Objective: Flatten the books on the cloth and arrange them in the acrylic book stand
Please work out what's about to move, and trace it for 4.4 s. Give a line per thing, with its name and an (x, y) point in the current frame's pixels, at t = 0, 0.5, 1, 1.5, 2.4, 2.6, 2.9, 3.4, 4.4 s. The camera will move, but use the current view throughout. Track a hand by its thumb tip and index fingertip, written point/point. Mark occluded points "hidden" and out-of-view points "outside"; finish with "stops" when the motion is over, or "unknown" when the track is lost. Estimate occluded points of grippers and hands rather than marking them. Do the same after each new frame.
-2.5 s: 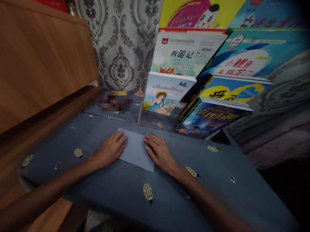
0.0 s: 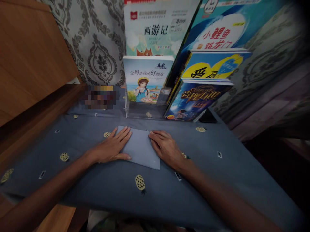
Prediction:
gray-blue notebook: (136, 146) (135, 145) (135, 145) (135, 145) (127, 154) (122, 170) (121, 185) (127, 145) (127, 146)
left hand: (130, 158)/(133, 134) (149, 165)/(152, 138) (156, 162)/(163, 149) (161, 159)/(165, 145) (130, 190)/(138, 151) (117, 214)/(132, 168) (108, 207)/(129, 191) (108, 124)/(111, 124) (123, 136)/(123, 127)
right hand: (151, 140)/(145, 137) (157, 134)/(152, 125) (159, 130)/(153, 123) (158, 132)/(151, 126) (145, 152)/(141, 144) (139, 170)/(135, 163) (139, 175)/(130, 172) (154, 144)/(138, 155) (142, 158)/(136, 146)

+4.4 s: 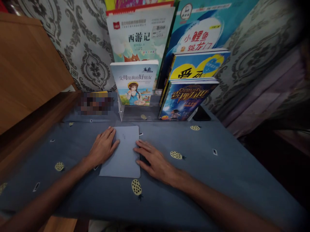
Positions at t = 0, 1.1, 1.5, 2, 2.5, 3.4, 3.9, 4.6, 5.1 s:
gray-blue notebook: (122, 150) (122, 150) (122, 151) (122, 150) (123, 150) (121, 151) (121, 151) (119, 144) (119, 143)
left hand: (118, 140)/(118, 131) (134, 150)/(142, 142) (130, 177)/(143, 167) (122, 171)/(134, 159) (112, 142)/(116, 130) (97, 186)/(110, 172) (132, 195)/(144, 179) (106, 159)/(106, 159) (126, 132)/(131, 129)
right hand: (137, 162)/(131, 150) (137, 160)/(135, 141) (143, 153)/(134, 140) (138, 159)/(133, 144) (135, 170)/(132, 146) (134, 169)/(132, 146) (136, 162)/(132, 146) (134, 165)/(127, 156) (141, 153)/(135, 151)

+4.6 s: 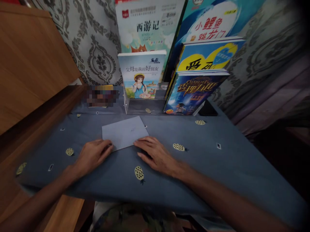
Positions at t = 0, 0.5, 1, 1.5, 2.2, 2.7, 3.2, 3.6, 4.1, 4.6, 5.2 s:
gray-blue notebook: (124, 133) (124, 134) (125, 133) (125, 133) (125, 133) (124, 137) (134, 145) (135, 145) (133, 142) (135, 142) (123, 144)
left hand: (112, 146)/(112, 147) (131, 124)/(136, 122) (136, 133)/(140, 126) (114, 140)/(113, 132) (111, 148)/(120, 140) (121, 148)/(119, 153) (127, 151)/(124, 154) (127, 151)/(129, 152) (120, 133)/(118, 135) (117, 147)/(126, 144) (109, 138)/(118, 136)
right hand: (138, 153)/(131, 145) (145, 143)/(139, 141) (145, 143)/(140, 142) (145, 143)/(140, 141) (150, 136)/(143, 133) (151, 127)/(145, 128) (151, 127)/(143, 139) (147, 131)/(142, 137) (146, 135)/(140, 130) (148, 140)/(139, 142) (138, 145)/(131, 142)

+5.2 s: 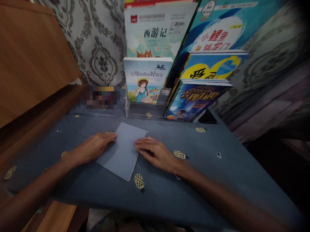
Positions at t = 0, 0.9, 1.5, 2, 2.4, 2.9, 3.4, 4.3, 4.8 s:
gray-blue notebook: (123, 150) (123, 149) (122, 150) (125, 151) (123, 155) (123, 156) (121, 159) (125, 167) (125, 159)
left hand: (109, 143)/(118, 141) (100, 160)/(109, 153) (134, 163)/(130, 159) (130, 153)/(128, 159) (122, 158)/(123, 159) (102, 180)/(107, 167) (111, 180)/(111, 181) (98, 190)/(109, 185) (101, 157)/(110, 146)
right hand: (139, 152)/(132, 148) (142, 142)/(137, 136) (150, 134)/(143, 128) (152, 131)/(146, 128) (150, 133)/(144, 131) (142, 149)/(138, 141) (141, 150)/(135, 145) (142, 200)/(132, 186) (148, 167)/(137, 153)

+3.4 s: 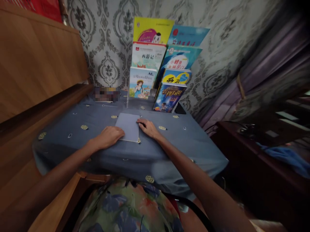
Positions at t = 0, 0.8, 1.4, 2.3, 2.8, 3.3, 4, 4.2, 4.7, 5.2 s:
gray-blue notebook: (127, 127) (131, 128) (133, 115) (148, 58) (144, 72) (143, 78) stops
left hand: (123, 134)/(121, 138) (112, 144)/(122, 135) (116, 122)/(122, 116) (135, 70)/(135, 68) (133, 77)/(133, 77) (132, 78)/(132, 77) stops
right hand: (139, 124)/(135, 122) (141, 148)/(135, 139) (146, 121)/(140, 115) (157, 72)/(157, 76) (152, 80)/(151, 83) (152, 83)/(153, 77) (153, 84)/(150, 83) (153, 84)/(151, 83) (152, 87)/(150, 85) (151, 88)/(149, 85)

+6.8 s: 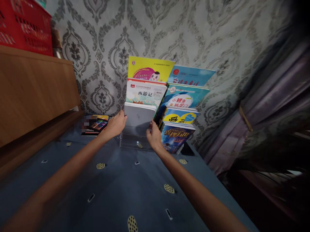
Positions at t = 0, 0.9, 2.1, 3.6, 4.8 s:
black book with colorful pictures: (95, 124) (97, 126) (97, 153) (133, 180) (133, 177)
left hand: (126, 117)/(124, 117) (106, 135)/(105, 126) (111, 167)/(108, 157) (116, 208)/(135, 201) (128, 163)/(132, 155)
right hand: (147, 130)/(148, 118) (127, 170)/(122, 161) (128, 167)/(122, 163) (115, 161)/(111, 159) (143, 167)/(138, 160)

